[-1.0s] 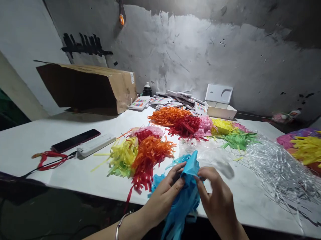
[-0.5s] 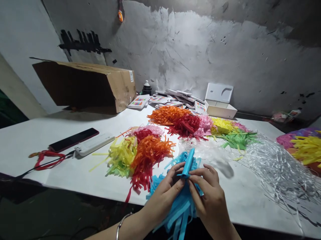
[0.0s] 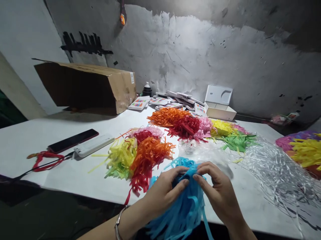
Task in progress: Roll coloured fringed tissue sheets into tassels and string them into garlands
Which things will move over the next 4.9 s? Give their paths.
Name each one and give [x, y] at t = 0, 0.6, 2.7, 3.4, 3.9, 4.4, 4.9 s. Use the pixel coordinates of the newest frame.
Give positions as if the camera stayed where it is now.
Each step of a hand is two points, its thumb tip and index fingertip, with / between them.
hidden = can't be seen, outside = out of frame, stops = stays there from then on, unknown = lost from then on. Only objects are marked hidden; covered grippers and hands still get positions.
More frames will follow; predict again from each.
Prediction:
stack of blue fringed tissue sheets: [183, 199] [183, 192] [139, 121] stops
blue fringed tissue tassel sheet: hidden hidden [188, 157] [200, 167] [206, 168] [218, 175] [205, 182]
left hand: [188, 180]/[191, 171] [179, 189]/[197, 171] [186, 162]/[192, 143] [203, 156]/[200, 150] [218, 151]/[200, 157] [232, 191]/[231, 188] [177, 176]/[177, 176]
right hand: [196, 175]/[198, 179] [202, 175]/[194, 170] [198, 158]/[191, 150] unknown

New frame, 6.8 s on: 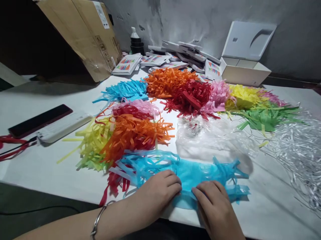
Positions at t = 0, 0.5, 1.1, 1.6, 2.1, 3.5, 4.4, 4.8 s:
blue fringed tissue tassel sheet: [187, 180] [188, 172] [187, 171] [187, 177] [190, 177] [185, 178] [190, 183] [190, 179]
left hand: [174, 193]/[182, 197] [179, 166]/[175, 169] [174, 160]/[180, 158] [180, 186]/[178, 187] [181, 171]/[177, 174] [182, 179]/[178, 182] [181, 175]/[179, 177] [190, 179]/[185, 182]
right hand: [202, 197]/[192, 192] [200, 168]/[198, 170] [200, 184]/[195, 182] [200, 193]/[192, 188] [203, 179]/[201, 178] [195, 185]/[187, 183] [201, 185]/[198, 188] [194, 184]/[189, 182]

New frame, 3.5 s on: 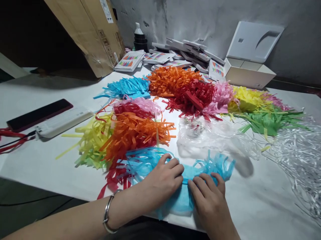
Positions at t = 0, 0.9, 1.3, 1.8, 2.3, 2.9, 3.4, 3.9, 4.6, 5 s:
blue fringed tissue tassel sheet: [186, 180] [190, 186] [190, 180] [210, 166] [224, 180] [212, 182] [212, 174] [212, 170] [209, 175] [218, 176]
left hand: [182, 181]/[178, 184] [181, 177]/[179, 179] [191, 181]/[185, 184] [187, 210]/[195, 197] [230, 213]/[249, 217] outside/[238, 212] [235, 170]/[224, 171] unknown
right hand: [195, 188]/[187, 185] [201, 188]/[198, 191] [194, 187]/[189, 185] [262, 172]/[255, 168] [287, 224]/[256, 198] [242, 214]/[243, 201] unknown

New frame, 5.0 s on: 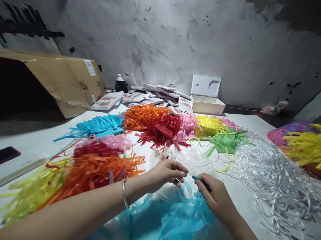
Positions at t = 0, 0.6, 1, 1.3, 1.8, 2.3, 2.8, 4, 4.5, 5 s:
blue fringed tissue tassel sheet: [191, 212] [181, 211] [181, 214] [181, 214] [169, 222] [105, 143] [103, 153] stops
blue fringed tissue tassel sheet: [148, 219] [148, 219] [148, 219] [148, 219] [148, 219] [151, 232] [167, 227] [160, 231] [155, 230] [152, 237]
left hand: [190, 175]/[187, 175] [189, 183]/[188, 174] [192, 183]/[189, 175] [190, 185]/[189, 177] [174, 191]/[179, 191] [50, 155]/[66, 145] outside outside [142, 225]/[142, 225] unknown
right hand: [197, 180]/[196, 188] [191, 183]/[189, 188] [191, 183]/[193, 194] [189, 184]/[192, 195] [183, 191]/[181, 197] outside outside/[181, 217] outside outside/[155, 232] outside

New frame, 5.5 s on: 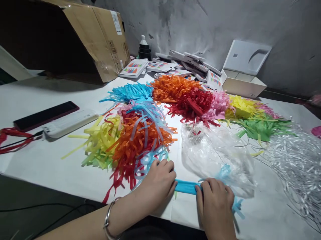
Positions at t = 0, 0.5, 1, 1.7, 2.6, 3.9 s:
left hand: [175, 180]/[172, 183] [180, 185]/[180, 187] [176, 179]/[174, 183] [180, 184]/[178, 188] [183, 186]/[181, 187] [218, 174]/[213, 179]
right hand: [202, 186]/[200, 187] [189, 192]/[185, 191] [201, 188]/[199, 193] [191, 190]/[185, 195] [191, 190]/[186, 187] unknown

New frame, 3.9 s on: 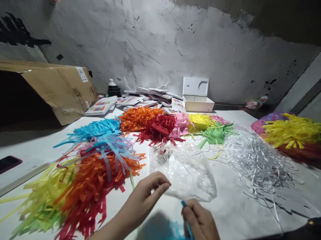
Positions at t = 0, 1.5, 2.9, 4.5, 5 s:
blue fringed tissue tassel sheet: hidden [185, 209] [70, 202] hidden hidden
white ribbon string: hidden hidden hidden [282, 207] outside
left hand: [170, 185]/[169, 192] [184, 184]/[178, 181] [50, 177]/[64, 173] [191, 201]/[192, 195] unknown

